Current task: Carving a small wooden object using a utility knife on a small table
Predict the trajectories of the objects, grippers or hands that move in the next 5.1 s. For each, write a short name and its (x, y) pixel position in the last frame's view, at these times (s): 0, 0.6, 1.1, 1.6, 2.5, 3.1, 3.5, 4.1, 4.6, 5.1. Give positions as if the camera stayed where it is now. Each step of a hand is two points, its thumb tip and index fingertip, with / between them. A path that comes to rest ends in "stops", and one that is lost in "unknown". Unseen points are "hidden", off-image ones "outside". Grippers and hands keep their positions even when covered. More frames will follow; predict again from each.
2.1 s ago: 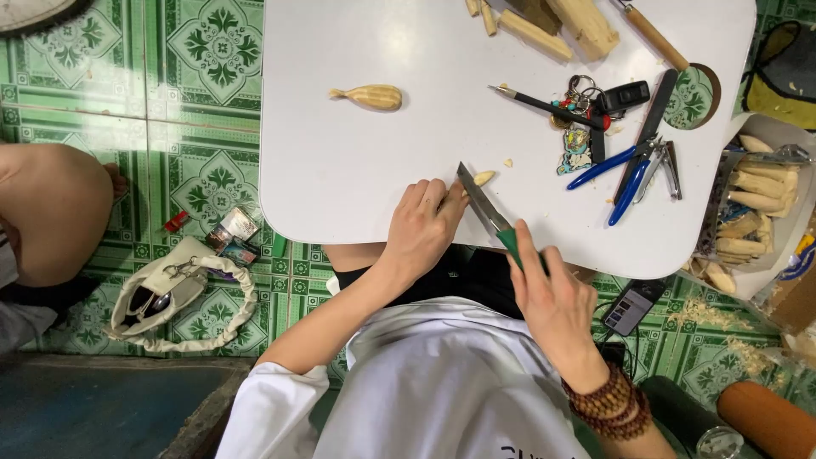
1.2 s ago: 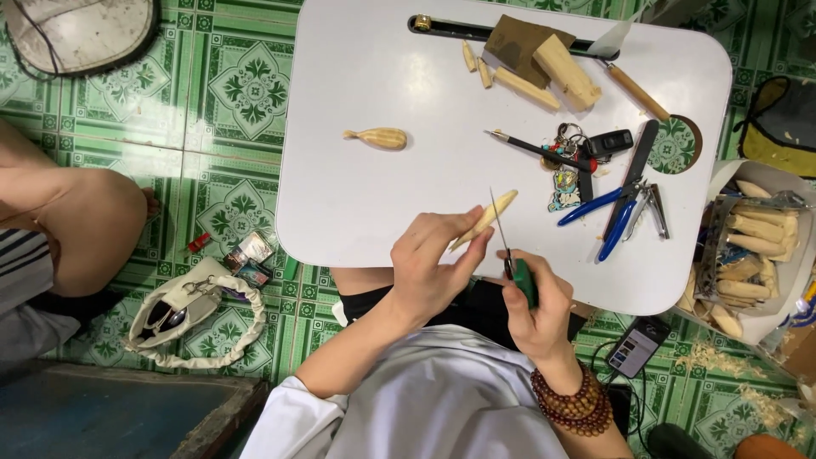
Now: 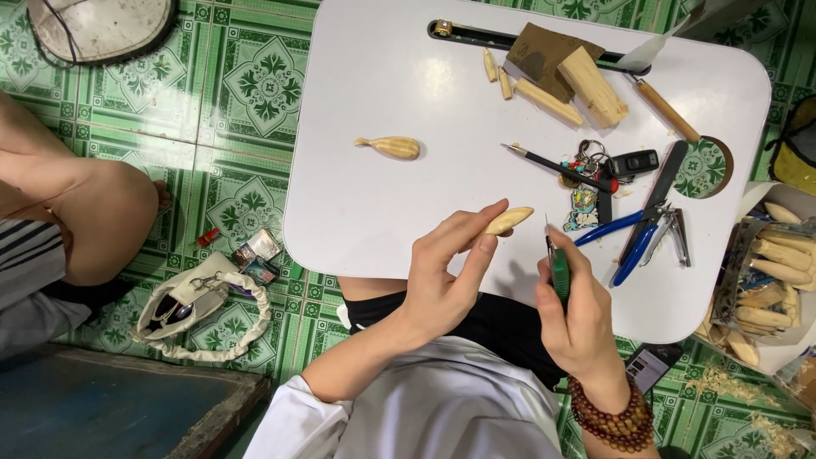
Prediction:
green utility knife: (557, 265) (538, 267) (540, 266) (540, 260) (490, 217) (488, 215) (490, 216) (498, 217) (505, 222) (508, 222)
small tapered wooden workpiece: (507, 222) (520, 226) (524, 227) (527, 217) (479, 190) (482, 190) (484, 192) (489, 194) stops
left hand: (488, 235)/(504, 201) (515, 261)/(524, 212) (524, 257)/(524, 212) (508, 244)/(528, 197) (468, 214)/(462, 197) (466, 207)/(464, 195) (468, 207)/(466, 195) (470, 207)/(467, 193) stops
right hand: (548, 281)/(554, 233) (531, 278)/(544, 234) (532, 274)/(546, 236) (528, 265)/(547, 225) (489, 234)/(495, 193) (486, 227)/(493, 191) (490, 225)/(495, 191) (499, 227)/(502, 194) (503, 231)/(507, 198) (507, 232)/(512, 199)

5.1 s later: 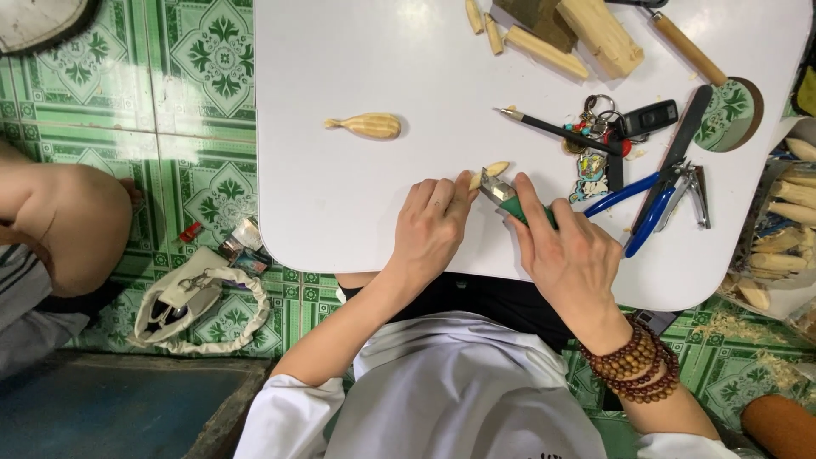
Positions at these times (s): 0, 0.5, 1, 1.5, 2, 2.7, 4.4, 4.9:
green utility knife: (511, 204) (511, 201) (511, 197) (509, 196) (552, 203) (547, 194) (564, 199) (564, 199)
small tapered wooden workpiece: (490, 173) (492, 174) (489, 169) (491, 167) (488, 175) (480, 171) (460, 180) (462, 165)
left hand: (471, 185)/(463, 178) (472, 187)/(463, 181) (474, 189)/(462, 181) (475, 194)/(469, 179) (473, 191)/(469, 175) (475, 188)/(471, 169) (468, 182)/(458, 170) (471, 170)/(461, 156)
right hand: (511, 216)/(514, 177) (507, 214)/(512, 176) (507, 207)/(514, 168) (507, 203)/(514, 164) (546, 215)/(556, 175) (555, 217)/(577, 185) outside unknown

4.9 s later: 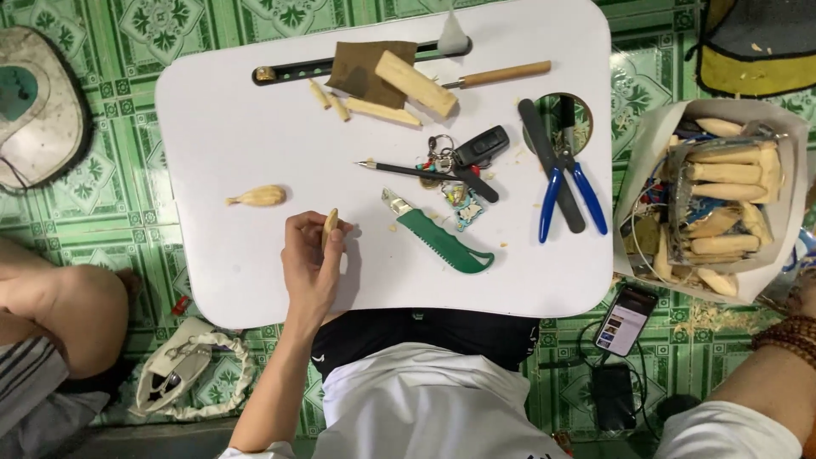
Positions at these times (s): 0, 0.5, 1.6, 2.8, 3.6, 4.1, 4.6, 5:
green utility knife: (435, 236) (435, 236) (390, 278) (389, 283) (410, 262) (483, 214) (450, 248) (393, 288)
small tapered wooden workpiece: (330, 227) (332, 234) (292, 278) (314, 277) (333, 283) (295, 280) (308, 291) (327, 278)
left hand: (338, 230)/(328, 219) (326, 242)/(342, 230) (283, 296)/(298, 257) (312, 304)/(327, 277) (349, 290)/(341, 283) (292, 293)/(318, 290) (305, 284)/(327, 290) (321, 309)/(341, 281)

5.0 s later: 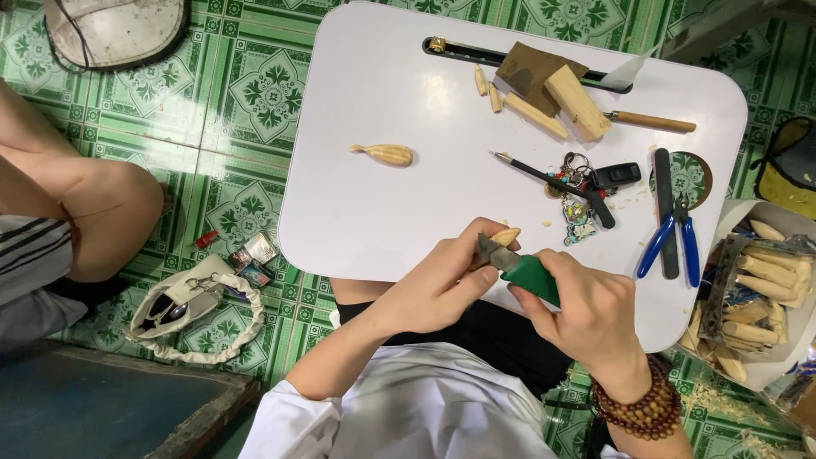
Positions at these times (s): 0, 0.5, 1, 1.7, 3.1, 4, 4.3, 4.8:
green utility knife: (525, 272) (522, 272) (522, 267) (522, 265) (519, 263) (523, 260) (566, 243) (544, 278)
small tapered wooden workpiece: (502, 238) (499, 242) (497, 238) (490, 240) (497, 236) (497, 234) (493, 224) (492, 238)
left hand: (490, 264)/(511, 246) (500, 269)/(501, 243) (504, 265)/(494, 250) (501, 268)/(488, 251) (500, 261)/(492, 235) (502, 259)/(498, 230) (487, 235)/(504, 211) (488, 257)/(509, 219)
right hand: (513, 287)/(538, 261) (508, 294)/(544, 263) (504, 286)/(550, 263) (501, 287)/(542, 258) (495, 275)/(543, 261) (499, 269)/(544, 254) (543, 247)/(562, 240) (523, 289)/(541, 258)

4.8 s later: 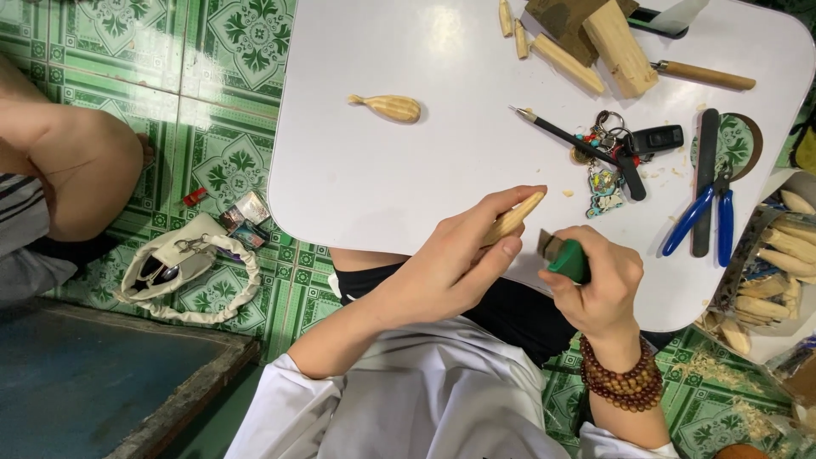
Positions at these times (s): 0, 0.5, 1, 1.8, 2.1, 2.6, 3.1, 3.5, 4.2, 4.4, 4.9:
green utility knife: (565, 258) (550, 265) (553, 265) (562, 257) (549, 263) (554, 264) (565, 263) (554, 269) (587, 247) (609, 250) (617, 226)
small tapered wooden workpiece: (515, 217) (535, 230) (538, 231) (520, 223) (526, 230) (532, 235) (526, 241) (527, 242) (515, 256) (504, 248) (495, 231)
left hand: (509, 239)/(537, 195) (527, 275)/(551, 206) (528, 268)/(551, 209) (520, 248)/(546, 210) (528, 268)/(548, 215) (532, 264)/(546, 225) (543, 280)/(556, 215) (539, 272)/(566, 214) (538, 261)/(561, 231) (520, 259)/(543, 213) (487, 220)/(525, 218)
right hand: (541, 269)/(562, 234) (542, 286)/(570, 247) (545, 286)/(573, 245) (545, 270)/(567, 233) (533, 278)/(553, 243) (540, 286)/(563, 234) (538, 270)/(565, 230) (526, 282)/(546, 238) (558, 258)/(595, 219) (575, 255)/(620, 212) (607, 239)/(593, 224)

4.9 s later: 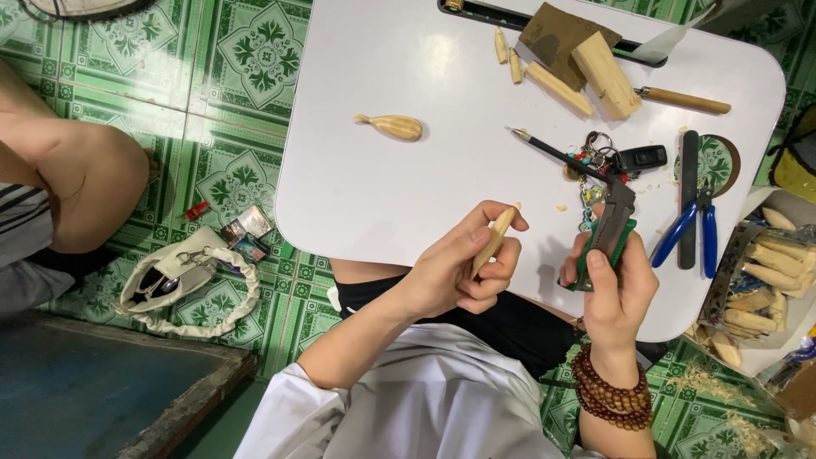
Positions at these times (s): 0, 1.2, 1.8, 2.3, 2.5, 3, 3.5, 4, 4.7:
green utility knife: (607, 237) (542, 263) (537, 275) (533, 266) (579, 257) (580, 275) (563, 288) (554, 336) (541, 318)
small tapered wooden workpiece: (493, 240) (508, 228) (509, 238) (509, 236) (512, 251) (515, 233) (520, 268) (517, 306) (523, 320)
left hand: (486, 229)/(522, 228) (488, 235)/(522, 223) (514, 280)/(533, 224) (514, 272)/(531, 228) (519, 272)/(536, 236) (514, 256)/(549, 206) (528, 309)/(547, 227) (506, 325)/(549, 275) (506, 362)/(548, 289)
right hand: (598, 250)/(584, 236) (547, 283)/(546, 233) (533, 296)/(539, 242) (525, 290)/(556, 237) (553, 278)/(601, 231) (563, 272)/(584, 232) (541, 310)/(545, 280) (540, 352)/(546, 292) (532, 321)/(558, 289)

